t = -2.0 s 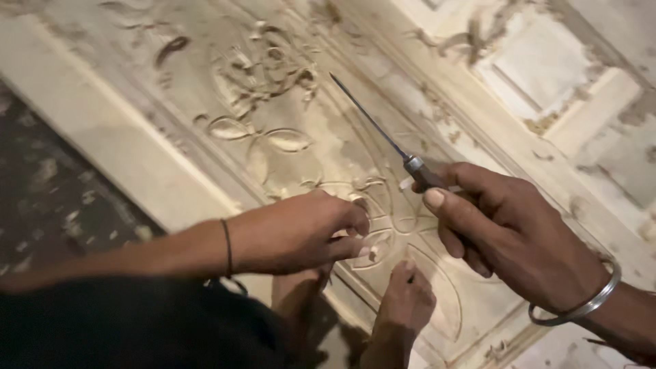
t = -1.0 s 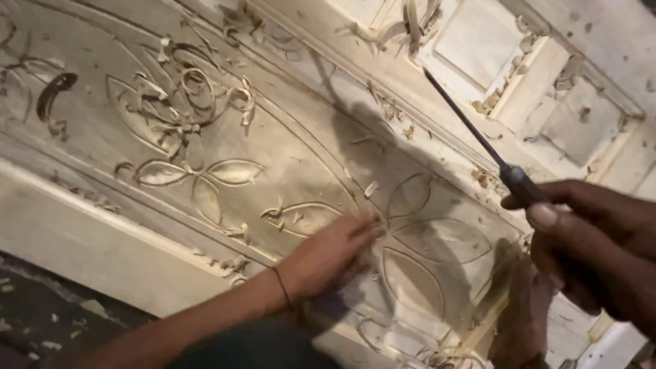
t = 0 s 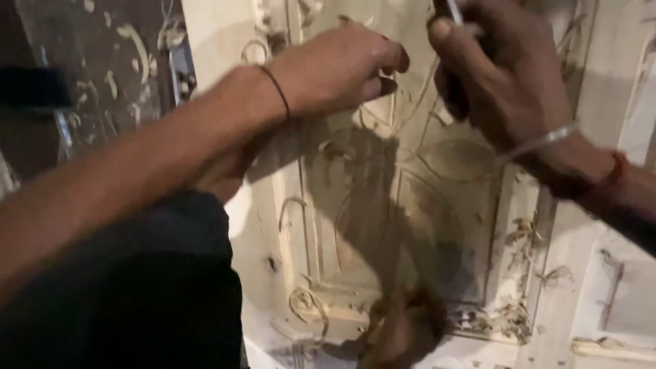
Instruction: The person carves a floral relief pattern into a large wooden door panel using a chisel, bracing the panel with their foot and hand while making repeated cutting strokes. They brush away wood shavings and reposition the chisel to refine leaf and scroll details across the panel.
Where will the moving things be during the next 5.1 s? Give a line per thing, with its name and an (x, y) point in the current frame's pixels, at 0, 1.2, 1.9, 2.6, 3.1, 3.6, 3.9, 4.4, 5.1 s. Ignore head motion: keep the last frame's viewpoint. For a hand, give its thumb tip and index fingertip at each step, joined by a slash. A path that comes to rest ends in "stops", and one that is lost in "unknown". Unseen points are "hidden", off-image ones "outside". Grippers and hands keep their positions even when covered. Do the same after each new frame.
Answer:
wood chisel with dark handle: (449, 10) (551, 39) (564, 77) (542, 205) (427, 183) (423, 156) (416, 163) (426, 188) (380, 317)
left hand: (394, 83)/(402, 69) (353, 195)/(371, 176) (359, 177)/(372, 156) (342, 226)/(346, 204) (263, 271)/(263, 262) (193, 312)/(204, 291) (220, 345)/(222, 315) (289, 319)/(290, 305) (364, 298)/(371, 307)
right hand: (449, 37)/(447, 53) (551, 71)/(572, 72) (570, 116)/(575, 118) (566, 248)/(559, 253) (449, 212)/(448, 217) (429, 184)/(431, 179) (422, 188)/(423, 178) (428, 215)/(429, 206) (390, 342)/(389, 308)

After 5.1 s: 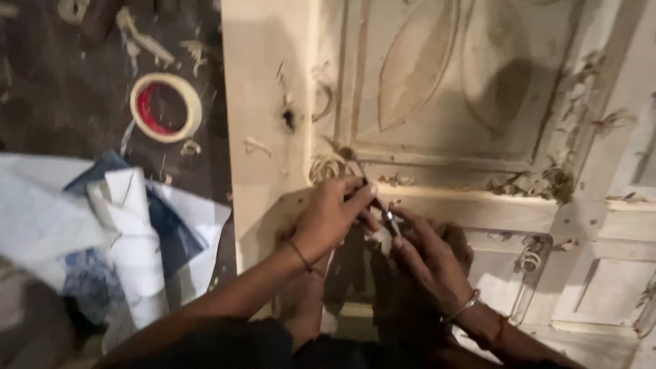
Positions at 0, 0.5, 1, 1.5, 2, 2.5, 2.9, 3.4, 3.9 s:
wood chisel with dark handle: (385, 214) (374, 213) (374, 207) (373, 207) (371, 196) stops
left hand: (375, 188)/(376, 204) (361, 182)/(363, 198) (362, 174)/(366, 193) (362, 171)/(366, 187) (362, 162)/(362, 183) (364, 165)/(365, 181) (363, 165)/(364, 181) (362, 169)/(362, 185) (362, 164)/(361, 180)
right hand: (394, 242)/(390, 210) (384, 240)/(379, 208) (380, 231)/(377, 201) (380, 231)/(378, 202) (376, 224)/(377, 193) (381, 226)/(381, 194) (382, 221)/(380, 191) (383, 228)/(382, 200) (381, 222)/(381, 192)

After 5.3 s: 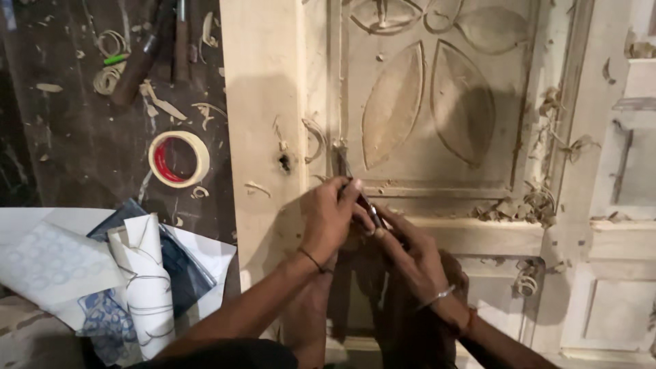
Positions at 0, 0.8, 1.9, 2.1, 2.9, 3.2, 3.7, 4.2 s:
wood chisel with dark handle: (370, 208) (372, 204) (374, 196) (374, 185) (376, 187) (376, 182) (373, 169) (375, 177)
left hand: (361, 176)/(362, 193) (361, 169)/(361, 181) (362, 164)/(365, 177) (361, 162)/(362, 177) (362, 161)/(365, 173) (360, 157)/(363, 170) (361, 148)/(364, 157) (363, 146)/(364, 158)
right hand: (382, 231)/(379, 205) (382, 222)/(382, 195) (385, 218)/(382, 190) (387, 214)/(383, 187) (388, 214)/(385, 189) (387, 209)/(384, 186) (385, 197)/(381, 174) (389, 195)/(384, 172)

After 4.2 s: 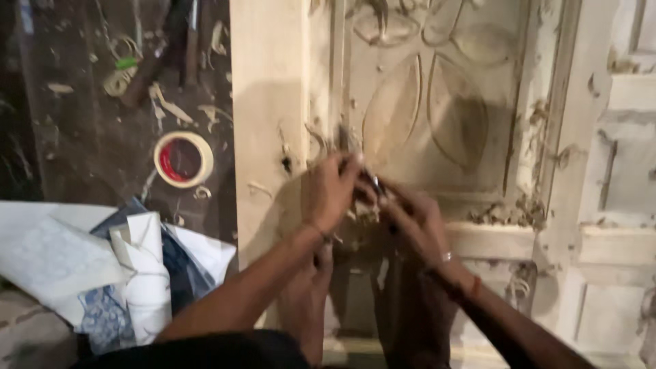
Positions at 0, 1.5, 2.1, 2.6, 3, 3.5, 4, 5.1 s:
wood chisel with dark handle: (374, 181) (376, 244) (380, 244) (379, 240) (373, 204) (374, 205) (372, 192) (371, 187)
left hand: (363, 151)/(363, 164) (374, 229)/(374, 237) (376, 229)/(378, 237) (375, 223)/(377, 234) (372, 187)/(369, 202) (373, 185)/(367, 198) (371, 175)/(367, 188) (368, 170)/(365, 185)
right hand: (387, 199)/(383, 177) (391, 270)/(385, 242) (394, 271)/(386, 242) (390, 267)/(386, 237) (385, 238)/(379, 209) (387, 233)/(386, 206) (386, 225)/(384, 198) (383, 217)/(381, 189)

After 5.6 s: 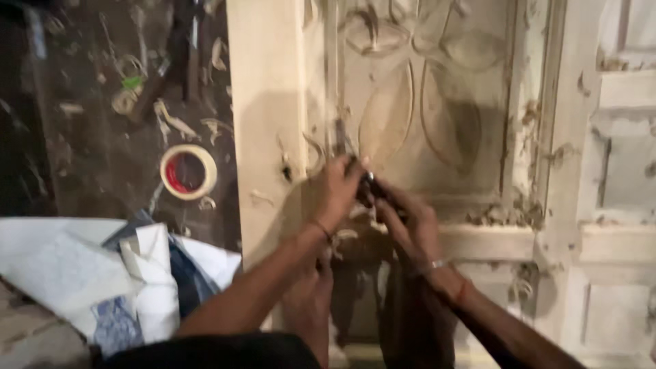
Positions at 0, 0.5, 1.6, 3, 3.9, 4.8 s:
wood chisel with dark handle: (368, 176) (369, 176) (371, 170) (371, 165) (371, 152) (374, 180)
left hand: (363, 166)/(364, 181) (369, 161)/(363, 176) (370, 146)/(367, 158) (370, 146)/(369, 161) (367, 133)/(369, 148) (371, 160)/(372, 177)
right hand: (381, 210)/(378, 186) (382, 208)/(383, 183) (383, 190)/(382, 165) (383, 189)/(381, 166) (383, 177)/(382, 153) (386, 204)/(385, 178)

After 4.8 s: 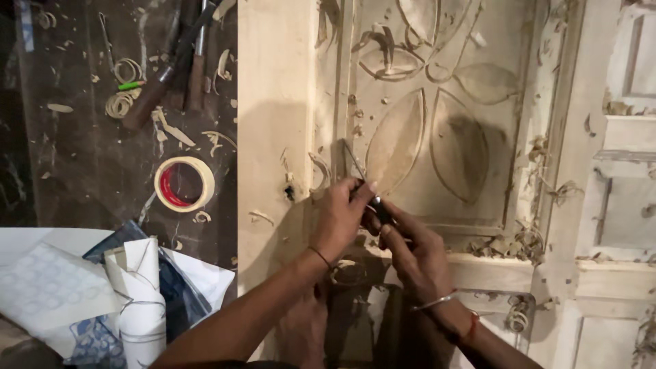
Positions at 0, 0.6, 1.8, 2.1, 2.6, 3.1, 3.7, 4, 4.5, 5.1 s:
wood chisel with dark handle: (375, 200) (370, 203) (360, 205) (362, 201) (362, 178) (363, 188) (384, 186) (383, 187) (384, 197) (380, 195)
left hand: (374, 180)/(373, 196) (363, 183)/(377, 198) (363, 171)/(374, 182) (362, 164)/(372, 177) (362, 157)/(372, 171) (365, 158)/(375, 171) (371, 168)/(363, 164) (350, 167)/(348, 156) (348, 173)/(352, 163) (348, 172)/(353, 159)
right hand: (388, 226)/(386, 199) (379, 233)/(371, 220) (353, 217)/(340, 224) (355, 212)/(342, 215) (359, 199)/(348, 226) (364, 206)/(347, 224) (398, 212)/(396, 189) (400, 215)/(396, 192) (399, 220)/(398, 196) (394, 214)/(392, 194)

